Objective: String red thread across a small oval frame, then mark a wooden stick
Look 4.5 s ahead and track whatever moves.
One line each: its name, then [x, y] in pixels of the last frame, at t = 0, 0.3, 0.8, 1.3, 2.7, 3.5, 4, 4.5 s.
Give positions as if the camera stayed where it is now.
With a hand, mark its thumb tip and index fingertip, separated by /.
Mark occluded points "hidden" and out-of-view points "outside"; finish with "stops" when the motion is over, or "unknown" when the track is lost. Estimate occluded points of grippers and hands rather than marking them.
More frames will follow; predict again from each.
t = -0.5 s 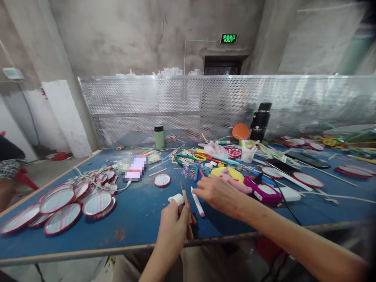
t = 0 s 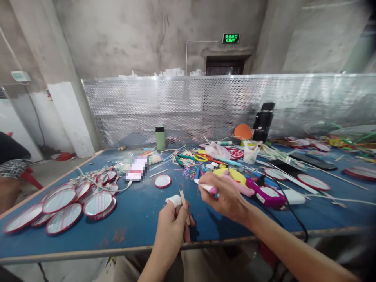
white marker with pink end: [206, 186] [213, 191] [211, 201] [211, 204] stops
left hand: [188, 202]/[189, 210] [190, 202]/[191, 210] [191, 203]/[191, 212] [196, 204]/[194, 218] [195, 206]/[193, 218] stops
right hand: [200, 188]/[199, 190] [204, 182]/[198, 183] [199, 194]/[194, 196] [201, 196]/[195, 201] stops

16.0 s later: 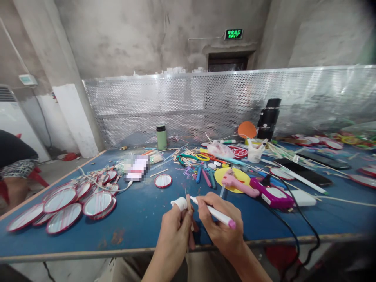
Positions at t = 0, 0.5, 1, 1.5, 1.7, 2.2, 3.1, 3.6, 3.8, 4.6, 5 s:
white marker with pink end: [213, 211] [211, 211] [211, 211] [210, 212] [209, 211] [215, 212] [218, 199] [217, 202] [216, 202] [215, 200] [213, 200]
right hand: [200, 200]/[197, 207] [200, 200]/[197, 207] [199, 201]/[195, 207] [199, 202]/[194, 207] [198, 202]/[194, 207] [203, 200]/[199, 205] [203, 190]/[197, 195] [202, 193]/[198, 197] [201, 195]/[198, 197] stops

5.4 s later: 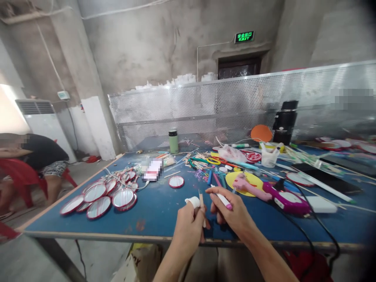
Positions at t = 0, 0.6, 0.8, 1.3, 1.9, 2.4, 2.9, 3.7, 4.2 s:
white marker with pink end: [222, 198] [220, 198] [221, 198] [224, 197] [231, 195] [235, 198] [235, 201] [238, 210] [236, 214]
flat wooden stick: [202, 206] [202, 207] [201, 208] [203, 207] [204, 209] [203, 209] [203, 209] [207, 211] [208, 211]
left hand: [205, 206]/[207, 213] [204, 207]/[206, 216] [206, 207]/[207, 214] [206, 206]/[206, 214] [210, 208]/[209, 214] [209, 209]/[208, 218] [210, 207]/[208, 219] [212, 211]/[214, 224] [212, 210]/[214, 225]
right hand: [210, 194]/[205, 192] [208, 195]/[204, 193] [209, 194]/[205, 193] [211, 193]/[207, 192] [220, 189]/[212, 184] [224, 191]/[217, 194] [223, 195]/[216, 195] [224, 201]/[219, 201] [222, 205]/[217, 207]

